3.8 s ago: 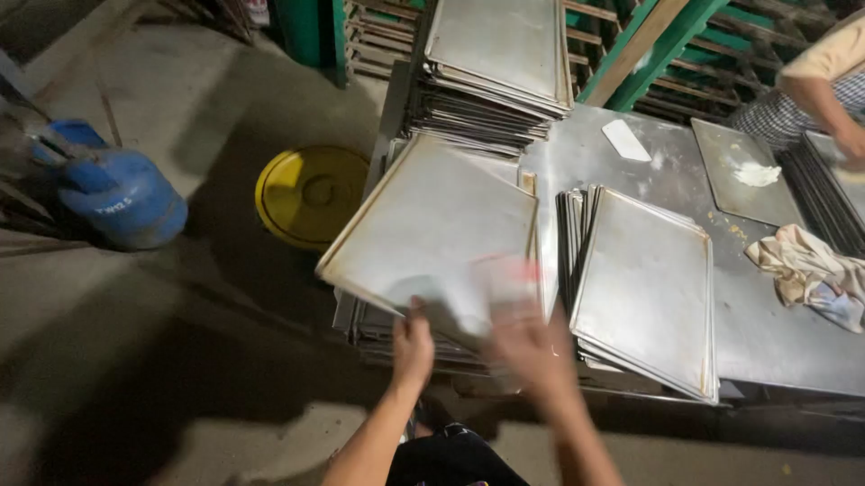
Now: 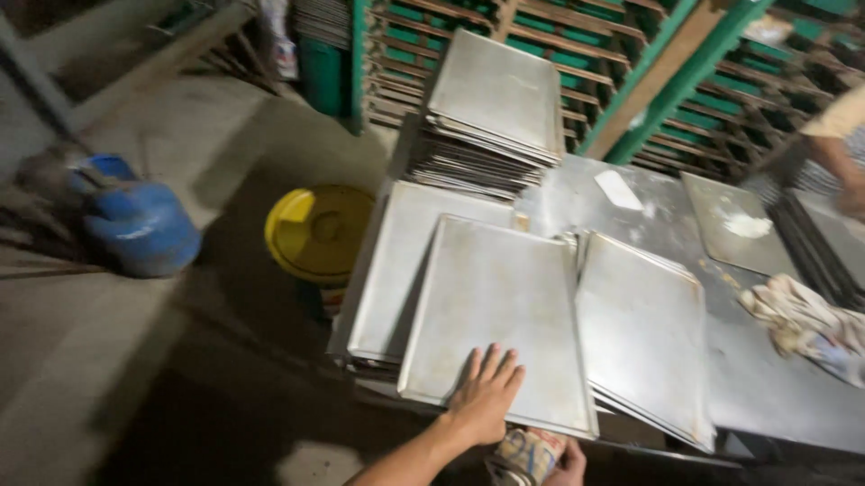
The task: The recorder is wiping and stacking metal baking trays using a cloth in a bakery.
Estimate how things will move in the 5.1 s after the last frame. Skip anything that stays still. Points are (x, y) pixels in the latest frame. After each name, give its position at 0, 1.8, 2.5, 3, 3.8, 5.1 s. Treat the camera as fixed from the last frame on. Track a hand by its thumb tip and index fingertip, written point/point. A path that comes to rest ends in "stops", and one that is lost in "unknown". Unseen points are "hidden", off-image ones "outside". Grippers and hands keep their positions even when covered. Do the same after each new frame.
red and white folded cloth: (524, 456) (589, 341) (413, 359) (427, 305) (523, 231) (447, 291)
metal baking tray with faint yellow stains: (497, 321) (642, 330) stops
gray metal baking tray: (403, 257) (403, 257) (383, 277) (402, 257) (419, 280) (426, 277)
left hand: (496, 418)/(521, 366) (400, 388)/(407, 393) (408, 386)/(406, 381) (408, 388)/(404, 392) (374, 392)/(349, 393) (394, 392)/(389, 400)
right hand: (572, 464)/(545, 443) (585, 340)/(590, 338) (418, 389)/(424, 351) (448, 325)/(435, 296) (519, 230)/(522, 230) (457, 309)/(461, 278)

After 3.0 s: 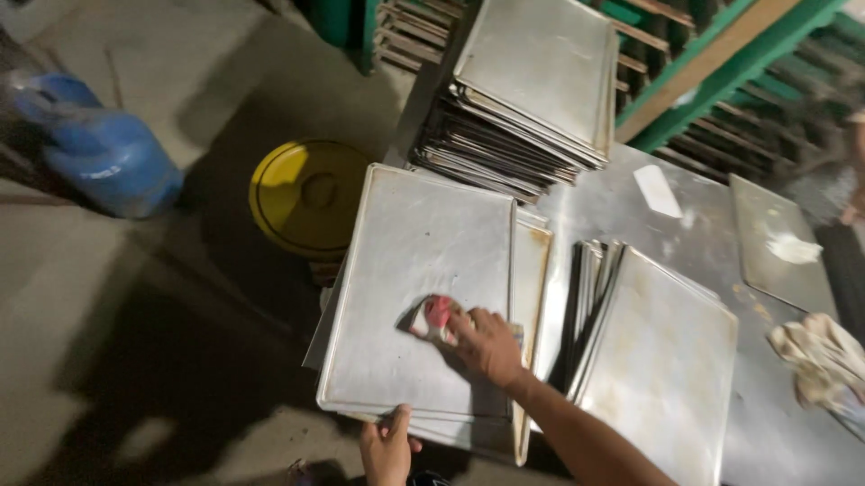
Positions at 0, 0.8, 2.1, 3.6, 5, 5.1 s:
red and white folded cloth: (439, 320) (562, 246) (465, 310) (501, 183) (426, 170) (425, 166)
gray metal baking tray: (424, 294) (437, 306) (443, 290) (434, 307) (437, 319) (438, 315)
left hand: (405, 406)/(399, 405) (367, 408)/(340, 401) (389, 413)/(382, 416) (389, 407)/(372, 399) (393, 397)/(376, 391) (393, 395)/(379, 392)
right hand: (459, 344)/(450, 312) (558, 246)/(560, 243) (473, 332)/(484, 298) (503, 206)/(504, 185) (412, 182)/(416, 165) (414, 172)/(418, 161)

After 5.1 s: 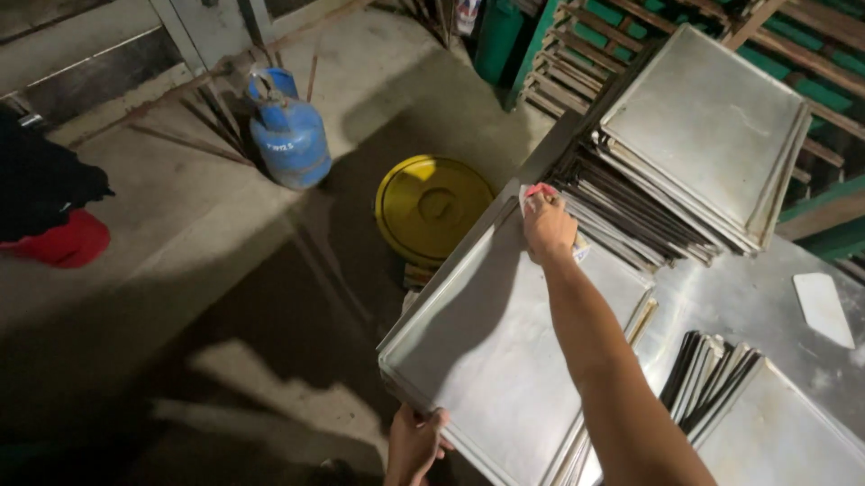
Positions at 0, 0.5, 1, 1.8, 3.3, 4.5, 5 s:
red and white folded cloth: (541, 204) (463, 300) (421, 396) outside (552, 223) (561, 474) outside
gray metal baking tray: (511, 351) (508, 344) (515, 317) (507, 335) (509, 352) (520, 333) (565, 355)
left hand: (443, 412)/(430, 403) (446, 405)/(440, 400) (451, 413)/(448, 398) (444, 425)/(434, 425) (428, 425)/(421, 405) (451, 407)/(452, 375) (526, 473)/(543, 404)
right hand: (528, 207)/(534, 198) (449, 289)/(442, 283) (407, 404)/(418, 411) (532, 480)/(541, 482) (543, 238)/(547, 231) (540, 471)/(594, 454) outside/(649, 480)

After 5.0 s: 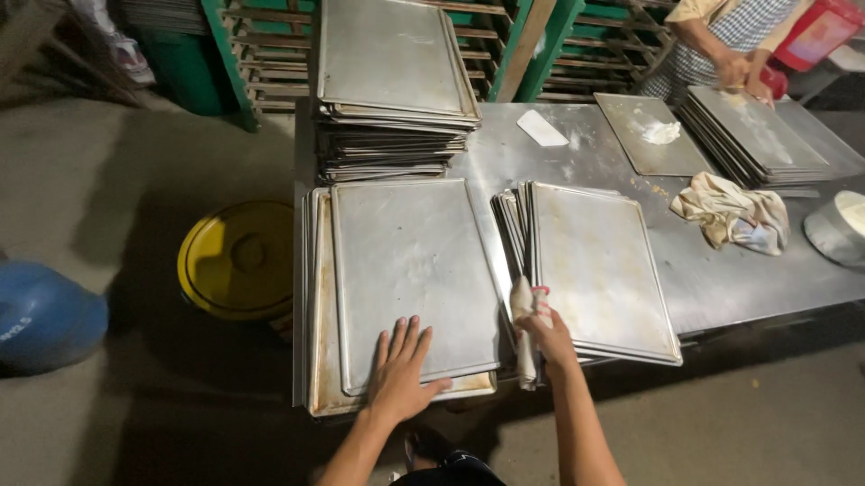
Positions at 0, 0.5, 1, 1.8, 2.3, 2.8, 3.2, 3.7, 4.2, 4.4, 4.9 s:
red and white folded cloth: (527, 321) (416, 303) (362, 317) (316, 321) (302, 256) (298, 275) (402, 331) (526, 439) (629, 411) (633, 391) (679, 341)
gray metal baking tray: (414, 281) (369, 244) (355, 310) (336, 331) (345, 336) (354, 340) (342, 268) (469, 315) (607, 292) (603, 272) (602, 257)
metal baking tray with rusty edges: (324, 311) (324, 311) (324, 311) (324, 311) (324, 311) (324, 311) (324, 311) (324, 311) (399, 289) (399, 294) (397, 298)
left hand: (451, 379)/(429, 326) (390, 355)/(401, 349) (356, 400)/(362, 380) (343, 423)/(329, 399) unknown
right hand: (526, 318)/(529, 309) (430, 341)/(450, 276) (381, 339)/(374, 302) (338, 347)/(324, 309) (310, 269)/(303, 243) (302, 294)/(298, 266) (381, 362)/(390, 301) (553, 391)/(541, 386) (667, 380)/(652, 366) (663, 356)/(652, 356) (661, 340)/(691, 338)

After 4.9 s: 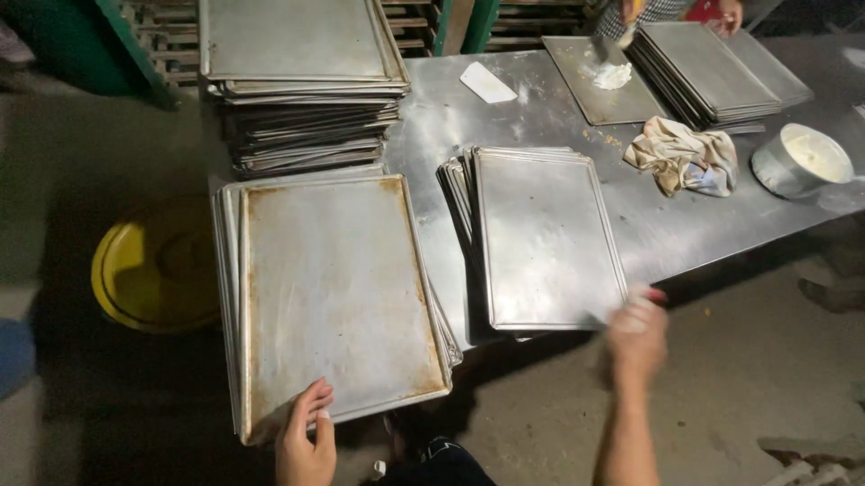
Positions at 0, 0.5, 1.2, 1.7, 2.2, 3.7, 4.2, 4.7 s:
red and white folded cloth: (635, 311) (509, 283) (452, 252) (337, 255) (317, 365) (312, 229) (260, 402) (236, 179)
metal baking tray with rusty edges: (338, 304) (337, 300) (337, 291) (326, 295) (315, 291) (328, 306) (316, 304) (324, 292)
left hand: (323, 411)/(322, 381) (317, 434)/(318, 410) (339, 409)/(344, 407) (334, 402)/(342, 399) (336, 398)/(338, 388) (343, 403)/(339, 393) (335, 397)/(334, 389) (331, 381)/(326, 375)
right hand: (618, 311)/(646, 306) (502, 308)/(517, 257) (443, 275)/(453, 226) (359, 284)/(346, 249) (337, 380)/(322, 336) (318, 243)/(327, 228) (280, 414)/(263, 393) (249, 191)/(240, 161)

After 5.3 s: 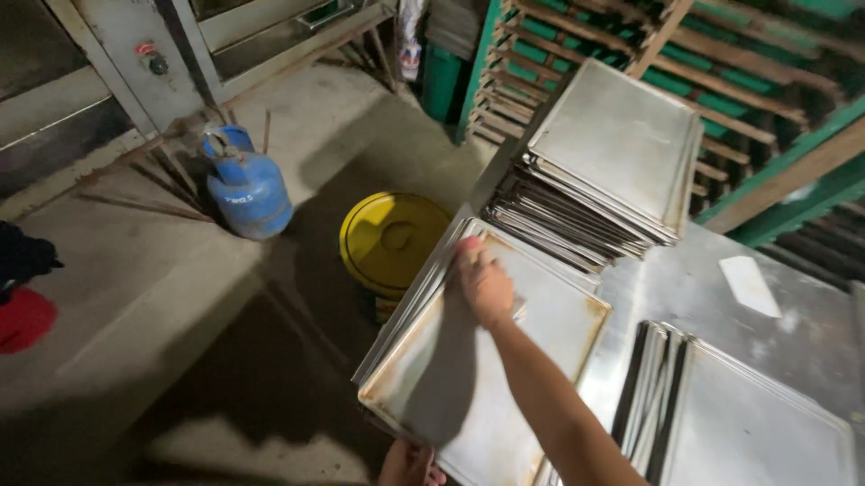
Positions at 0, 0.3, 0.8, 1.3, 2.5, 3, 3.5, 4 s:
red and white folded cloth: (470, 257) (386, 389) outside outside (524, 323) outside (455, 289) (410, 424)
metal baking tray with rusty edges: (489, 362) (497, 373) (471, 397) (538, 370) (452, 418) (440, 414) (426, 410) (410, 404)
left hand: (429, 446)/(428, 447) (438, 455)/(442, 456) outside (507, 484)/(532, 444) outside/(415, 472) unknown
right hand: (463, 263)/(482, 253) (382, 402)/(401, 389) outside outside (512, 343)/(538, 306) outside/(335, 482) (458, 299)/(466, 274) (415, 459)/(421, 421)

